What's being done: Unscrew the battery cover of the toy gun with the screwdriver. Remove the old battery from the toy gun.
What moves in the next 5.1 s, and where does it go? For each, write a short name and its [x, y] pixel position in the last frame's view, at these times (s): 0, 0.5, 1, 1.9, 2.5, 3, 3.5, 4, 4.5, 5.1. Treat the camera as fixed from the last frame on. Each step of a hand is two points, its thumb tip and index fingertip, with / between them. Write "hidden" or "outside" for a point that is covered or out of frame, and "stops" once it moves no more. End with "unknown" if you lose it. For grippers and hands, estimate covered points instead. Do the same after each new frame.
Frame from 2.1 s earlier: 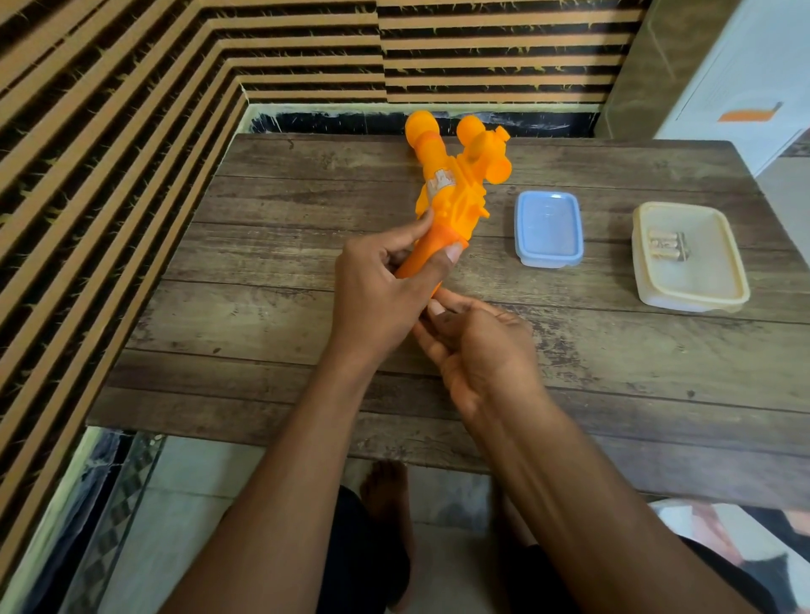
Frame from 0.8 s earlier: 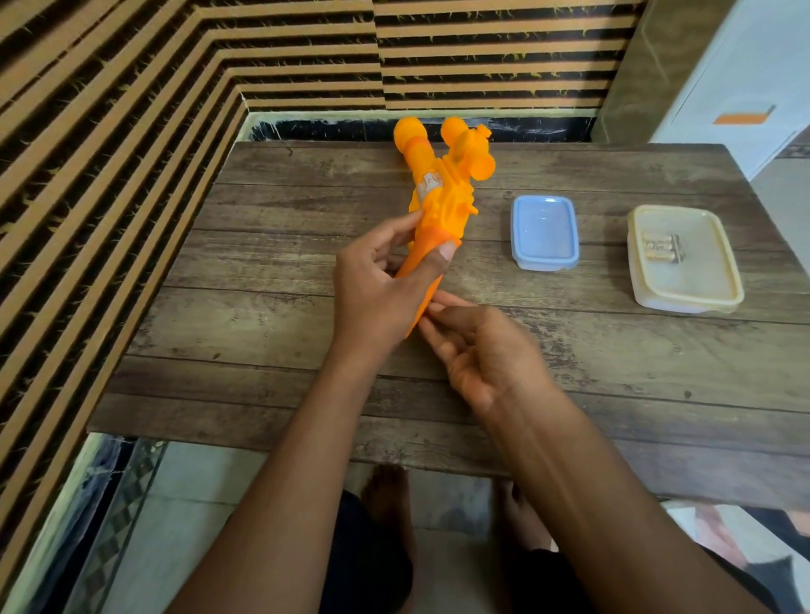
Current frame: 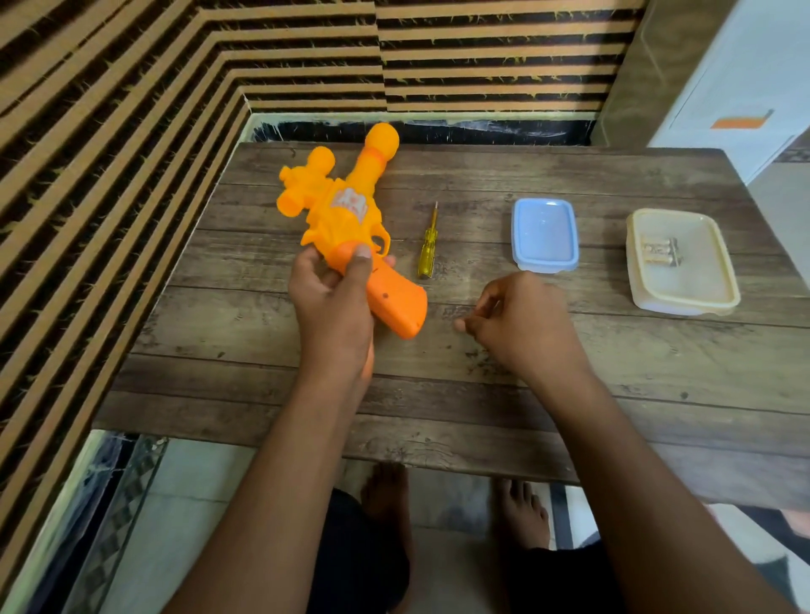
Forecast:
orange toy gun: [346, 222] [356, 236] [358, 237] [354, 241] [354, 236] [357, 237] [355, 240] [343, 239] stops
yellow screwdriver: [429, 246] [429, 246] [429, 246] [429, 246] [429, 246] [429, 246] [429, 246] [429, 246] [446, 231] [433, 262]
orange battery cover: [396, 295] [396, 295] [396, 295] [390, 295] [412, 308] [497, 311] [498, 325] [477, 328] stops
left hand: [366, 253]/[346, 236] [380, 263]/[375, 256] [388, 264]/[385, 264] [390, 268]/[383, 275] [389, 264]/[380, 264] [389, 265]/[379, 260] [385, 266]/[374, 259] [370, 263]/[358, 255] [367, 262]/[356, 257] [372, 260]/[362, 255]
right hand: [457, 321]/[481, 325] [444, 286]/[463, 288] [403, 341]/[418, 303] [413, 325]/[417, 314] [429, 315]/[427, 307] [507, 326]/[508, 328] [503, 342]/[486, 314] [443, 287]/[414, 265] [469, 258]/[462, 263] [470, 240]/[457, 239]

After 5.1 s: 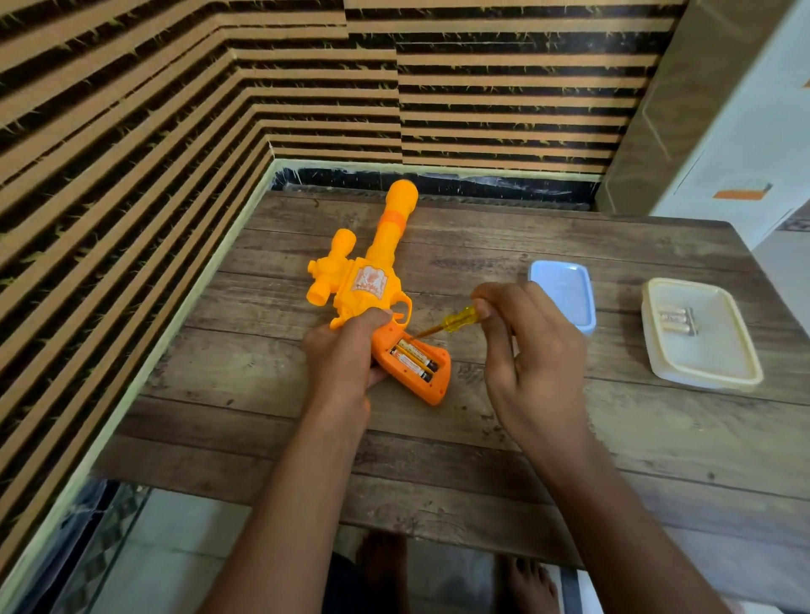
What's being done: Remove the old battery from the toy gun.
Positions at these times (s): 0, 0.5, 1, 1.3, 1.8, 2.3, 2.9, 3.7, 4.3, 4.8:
yellow screwdriver: [452, 322] [447, 318] [450, 313] [438, 297] [437, 297] [398, 281] [390, 287] [418, 279] [412, 286] [390, 281]
left hand: [390, 314]/[380, 309] [390, 313]/[379, 308] [388, 314]/[378, 307] [386, 315]/[377, 308] [388, 316]/[379, 309] [373, 301]/[372, 303] stops
right hand: [492, 305]/[478, 303] [464, 289]/[472, 301] [452, 290]/[466, 296] [440, 274]/[455, 272] [437, 270]/[451, 267] [377, 252]/[381, 239] [361, 265]/[363, 249] [410, 246]/[416, 247] [403, 250]/[408, 251] [359, 248]/[371, 245]

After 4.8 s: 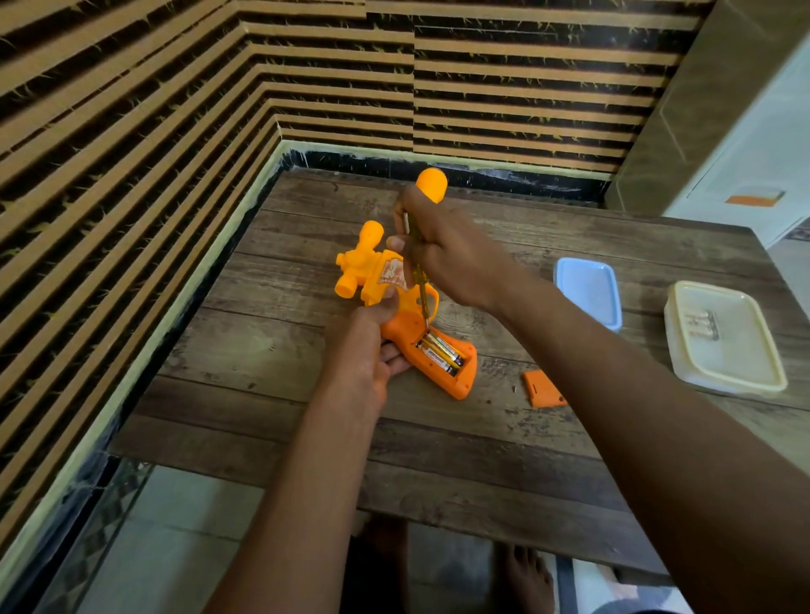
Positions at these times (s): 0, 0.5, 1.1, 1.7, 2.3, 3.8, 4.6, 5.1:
yellow screwdriver: [418, 270] [420, 271] [462, 312] [461, 295] [485, 303] [499, 335] [505, 271] [476, 315]
AA battery: [445, 349] [448, 346] [440, 350] [469, 310] [472, 300] [482, 289] stops
AA battery: [439, 360] [439, 360] [439, 360] [439, 360] [439, 360] [439, 360] [439, 360] [453, 329]
right hand: [392, 236]/[402, 233] [389, 228]/[398, 226] [434, 336]/[438, 307] [456, 311]/[459, 291] [471, 297]/[473, 287] [512, 314]/[518, 307] [498, 280]/[487, 250] [472, 335]/[452, 297]

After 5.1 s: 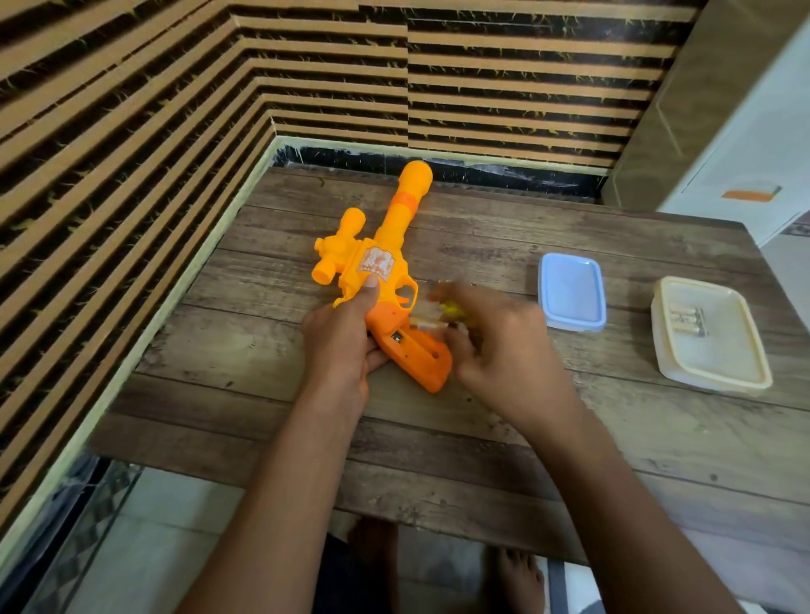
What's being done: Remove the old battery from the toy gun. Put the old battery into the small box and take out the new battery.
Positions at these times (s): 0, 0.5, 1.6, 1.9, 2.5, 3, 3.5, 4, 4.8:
orange toy gun: [375, 271] [370, 256] [346, 261] [352, 255] [396, 240] [417, 255] [361, 253] [325, 300] [319, 311]
yellow screwdriver: [453, 311] [452, 283] [416, 252] stops
AA battery: hidden [401, 346] [401, 346] [401, 346] hidden hidden [444, 332] [430, 336] [452, 341]
left hand: [378, 280]/[379, 288] [379, 264]/[374, 317] [362, 266]/[367, 272] [368, 263]/[373, 267] [427, 251]/[384, 270] [455, 275]/[395, 282] [382, 261]/[346, 256] [344, 316]/[329, 320] [454, 275]/[442, 291]
right hand: [451, 332]/[430, 294] [458, 307]/[442, 266] [433, 315]/[412, 310] [386, 374]/[390, 316] [423, 368]/[392, 340] [417, 382]/[386, 347] [458, 347]/[436, 333] [446, 336]/[442, 332] [532, 322]/[543, 293]

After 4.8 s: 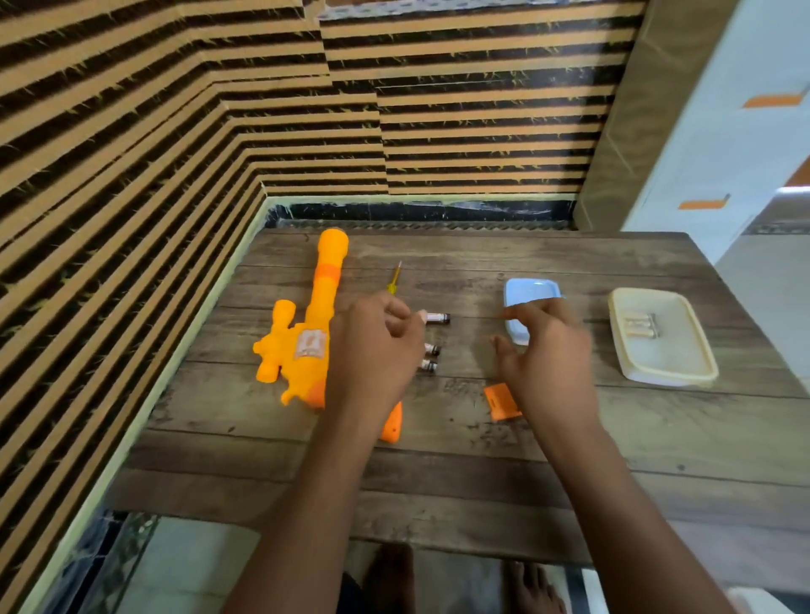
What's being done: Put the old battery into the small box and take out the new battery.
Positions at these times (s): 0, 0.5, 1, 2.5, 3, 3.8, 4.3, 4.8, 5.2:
small white plastic box: [524, 322] [527, 312] [472, 294] [434, 300] [431, 298] [447, 298] [521, 321] [523, 328] [526, 334]
blue plastic lid: [532, 297] [537, 291] [480, 281] [439, 284] [437, 282] [494, 258] [536, 280] [527, 298] [531, 296]
left hand: [421, 308]/[412, 323] [445, 310]/[449, 305] [462, 292]/[468, 285] [409, 274]/[453, 287] [407, 267]/[449, 295] [423, 277]/[461, 297] [490, 307]/[510, 325] [488, 323]/[506, 333] [506, 307]/[502, 312]
right hand: [501, 341]/[506, 315] [517, 321]/[519, 295] [502, 304]/[498, 278] [468, 323]/[470, 317] [488, 317]/[467, 298] [550, 269]/[548, 260] [565, 296]/[559, 286] [546, 311]/[539, 302] [551, 310]/[547, 298]

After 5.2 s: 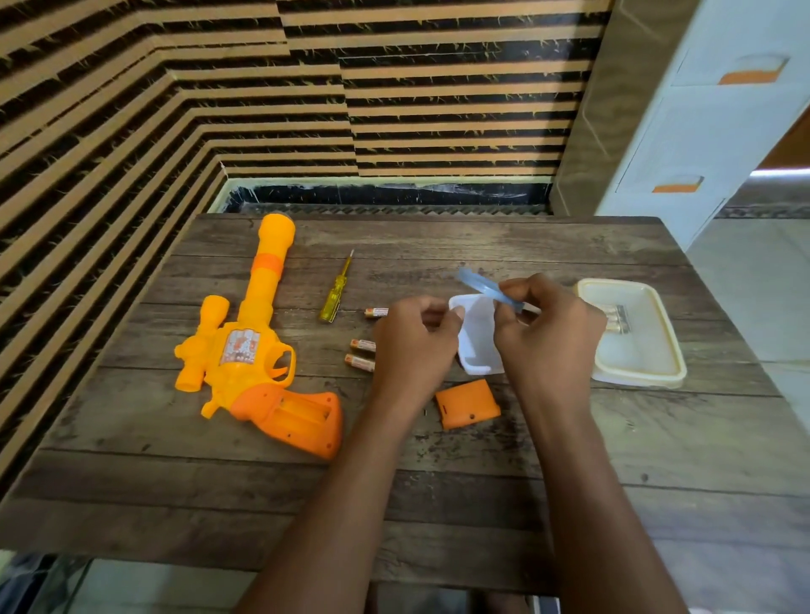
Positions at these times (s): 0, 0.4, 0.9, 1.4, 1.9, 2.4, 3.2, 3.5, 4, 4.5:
blue plastic lid: [489, 289] [452, 272] [411, 265] stops
left hand: [461, 301]/[458, 306] [408, 299]/[415, 280] [375, 359]/[399, 296] [409, 348]/[419, 307] [427, 337]/[414, 314] [430, 335]/[414, 320] [467, 298]/[463, 311] [471, 313]/[471, 311] [466, 316]/[472, 289] [455, 315]/[464, 291]
right hand: [509, 305]/[505, 291] [471, 289]/[464, 270] [433, 290]/[425, 278] [484, 327]/[489, 312] [501, 325]/[508, 299] [502, 332]/[506, 309] [497, 331]/[492, 333] [489, 322]/[491, 330] [498, 330]/[493, 332] [497, 330]/[492, 333]

